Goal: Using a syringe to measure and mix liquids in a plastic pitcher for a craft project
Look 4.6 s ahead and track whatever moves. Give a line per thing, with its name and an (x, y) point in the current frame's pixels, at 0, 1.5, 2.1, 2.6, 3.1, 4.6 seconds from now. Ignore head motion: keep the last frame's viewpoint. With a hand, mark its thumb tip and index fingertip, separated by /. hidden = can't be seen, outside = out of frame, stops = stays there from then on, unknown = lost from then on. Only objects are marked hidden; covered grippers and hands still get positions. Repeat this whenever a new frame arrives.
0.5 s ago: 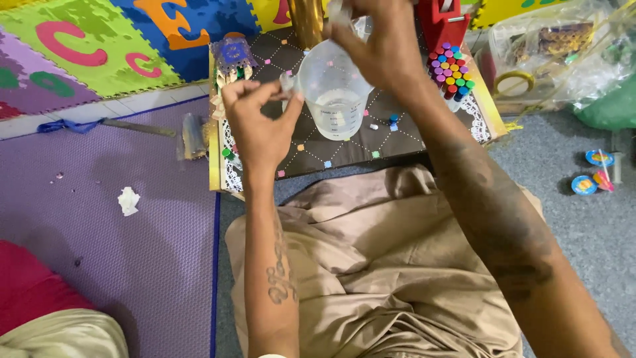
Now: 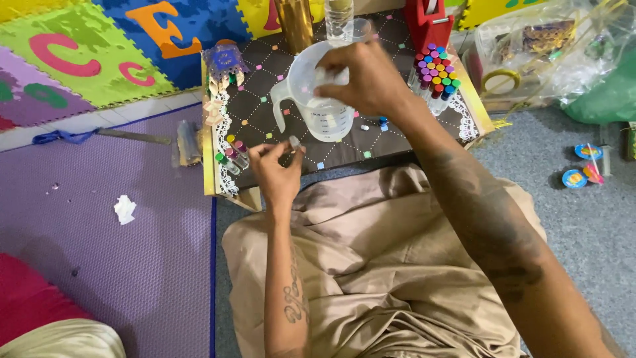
left hand: (302, 149)/(293, 142) (321, 102)/(313, 74) (307, 98)/(313, 98) (304, 101)/(304, 87) (308, 103)/(302, 82) (305, 99)/(299, 84)
right hand: (316, 94)/(320, 73) (319, 83)/(334, 80) (325, 82)/(326, 83) (336, 84)/(333, 89) (334, 85)/(337, 89) (330, 84)/(327, 84)

